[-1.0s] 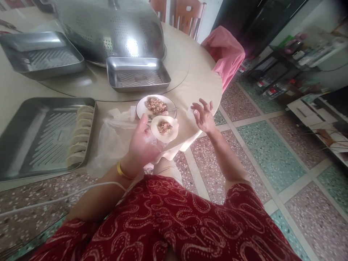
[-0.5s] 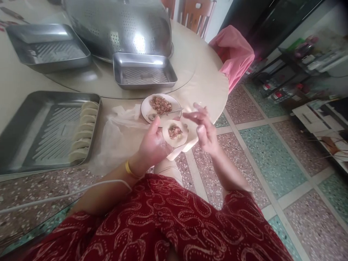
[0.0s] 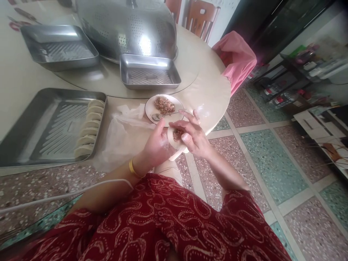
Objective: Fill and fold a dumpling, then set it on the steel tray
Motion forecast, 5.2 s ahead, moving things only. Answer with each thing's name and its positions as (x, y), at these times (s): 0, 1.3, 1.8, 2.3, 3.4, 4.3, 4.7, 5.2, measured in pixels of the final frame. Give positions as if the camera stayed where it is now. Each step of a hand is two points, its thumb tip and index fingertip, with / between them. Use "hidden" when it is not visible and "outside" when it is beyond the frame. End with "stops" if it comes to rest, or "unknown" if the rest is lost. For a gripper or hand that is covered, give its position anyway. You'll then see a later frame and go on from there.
dumpling wrapper with meat filling: (177, 136) (181, 135) (176, 129) (175, 129) (174, 129) (173, 125) (173, 128) (180, 138)
left hand: (164, 119)/(188, 120) (166, 119)/(191, 122) (160, 117)/(183, 116) (156, 113)/(182, 113) (157, 112)/(182, 112) (150, 112)/(175, 109) (160, 115)/(178, 110) (172, 122)/(196, 124)
right hand: (184, 137)/(171, 126) (197, 134)/(182, 126) (176, 155)/(166, 139) (179, 159)/(173, 142) (172, 161)/(168, 148) (184, 156)/(172, 151) (190, 156)/(193, 149) (186, 147)/(186, 146)

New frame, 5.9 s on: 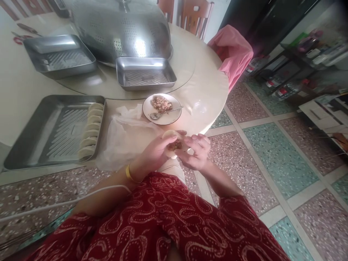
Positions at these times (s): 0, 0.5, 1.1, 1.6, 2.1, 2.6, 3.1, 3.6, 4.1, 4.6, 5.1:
dumpling wrapper with meat filling: (175, 144) (173, 145) (178, 143) (175, 145) (171, 146) (169, 144) (171, 145) (168, 144) (166, 146) (169, 145) (163, 145)
left hand: (178, 136)/(184, 138) (177, 144)/(184, 146) (174, 141)/(182, 130) (173, 141)/(175, 124) (169, 143)/(170, 142) (168, 143)/(169, 143) (169, 143)/(170, 144) (164, 143)/(164, 144) (162, 143)/(164, 144) (165, 143)/(169, 143) (160, 144)/(160, 147)
right hand: (172, 153)/(174, 156) (177, 150)/(175, 151) (176, 145)/(182, 129) (174, 145)/(170, 142) (174, 147)/(173, 141) (172, 148)/(172, 138) (174, 146)/(171, 139) (177, 144)/(172, 141) (170, 147)/(166, 145) (171, 145)/(167, 140) (172, 144)/(167, 140)

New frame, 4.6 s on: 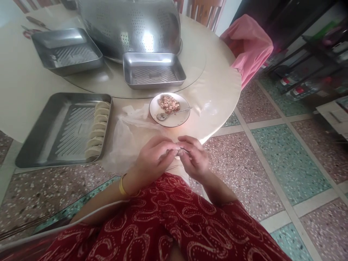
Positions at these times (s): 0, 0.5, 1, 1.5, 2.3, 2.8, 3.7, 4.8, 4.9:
dumpling wrapper with meat filling: (177, 152) (171, 151) (168, 152) (171, 152) (169, 152) (170, 154) (169, 152) (177, 145) (176, 146)
left hand: (174, 149)/(177, 149) (168, 149)/(167, 152) (167, 149)/(168, 152) (168, 151)/(175, 150) (168, 150)/(168, 151) (168, 153)/(169, 150) (163, 153)/(163, 153) (171, 148)/(168, 144) (172, 149)/(171, 145)
right hand: (180, 151)/(176, 146) (180, 150)/(175, 145) (176, 156)/(170, 154) (177, 152)/(171, 144) (177, 153)/(171, 148) (176, 153)/(170, 148) (177, 152)/(171, 148) (187, 149)/(181, 143) (187, 147)/(182, 141)

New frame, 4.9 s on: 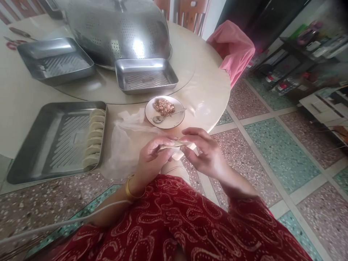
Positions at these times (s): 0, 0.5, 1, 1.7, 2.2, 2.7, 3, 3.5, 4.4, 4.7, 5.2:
dumpling wrapper with meat filling: (175, 146) (173, 148) (172, 147) (174, 146) (176, 147) (176, 149) (176, 148) (176, 148) (182, 153) (185, 161) (195, 164)
left hand: (171, 150)/(170, 146) (174, 149)/(174, 147) (173, 147)/(172, 146) (172, 146)/(174, 141) (175, 148)/(177, 144) (180, 151)/(182, 148) (179, 149)/(180, 145) (180, 147)/(180, 145) (185, 153)/(186, 153) (190, 161)/(194, 158) (194, 162)/(195, 164)
right hand: (185, 147)/(180, 141) (184, 142)/(181, 144) (182, 144)/(176, 145) (186, 147)/(183, 145) (187, 145)/(183, 147) (186, 144)/(184, 149) (188, 145)/(184, 148) (186, 148)/(180, 145) (210, 140)/(189, 132) (196, 134)/(173, 131) (203, 136)/(179, 134)

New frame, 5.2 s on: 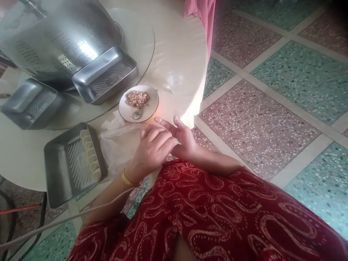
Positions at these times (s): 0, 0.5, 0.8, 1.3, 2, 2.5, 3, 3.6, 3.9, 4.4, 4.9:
left hand: (174, 143)/(177, 144) (178, 142)/(178, 147) (183, 145)/(180, 147) (178, 141)/(177, 142) (181, 145)/(183, 141) (180, 143)/(178, 146) (179, 144)/(180, 143) (178, 144)/(181, 143) (175, 143)/(176, 136) (173, 143)/(171, 145) (173, 143)/(172, 143)
right hand: (173, 113)/(152, 122) (173, 117)/(154, 123) (172, 120)/(153, 121) (175, 118)/(160, 121) (175, 119)/(159, 122) (174, 119)/(157, 121) (174, 120)/(159, 123) (172, 119)/(154, 123) (175, 117)/(158, 119) stops

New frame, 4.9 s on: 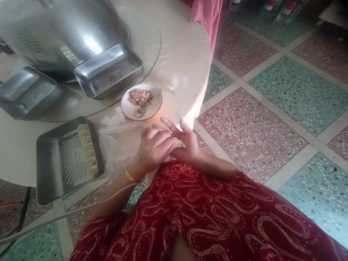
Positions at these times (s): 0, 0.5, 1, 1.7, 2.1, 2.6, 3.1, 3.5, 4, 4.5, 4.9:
dumpling wrapper with meat filling: (178, 144) (177, 143) (177, 143) (176, 142) (176, 140) (176, 140) (175, 141) (171, 145) (170, 147) stops
left hand: (175, 142)/(175, 142) (170, 142)/(170, 141) (172, 141)/(171, 142) (169, 142)/(169, 144) (170, 142)/(168, 145) (170, 143)/(167, 147) (168, 146)/(165, 148) (166, 147)/(166, 145) (166, 147)/(166, 147) (168, 148)/(168, 148) (169, 148)/(170, 148)
right hand: (179, 118)/(164, 120) (185, 118)/(169, 116) (185, 118)/(170, 117) (186, 118)/(171, 115) (188, 117)/(172, 114) (189, 117)/(173, 114) (188, 118)/(172, 114) (180, 121)/(163, 120) (176, 123)/(159, 123) (173, 125)/(158, 125) (171, 125)/(157, 126)

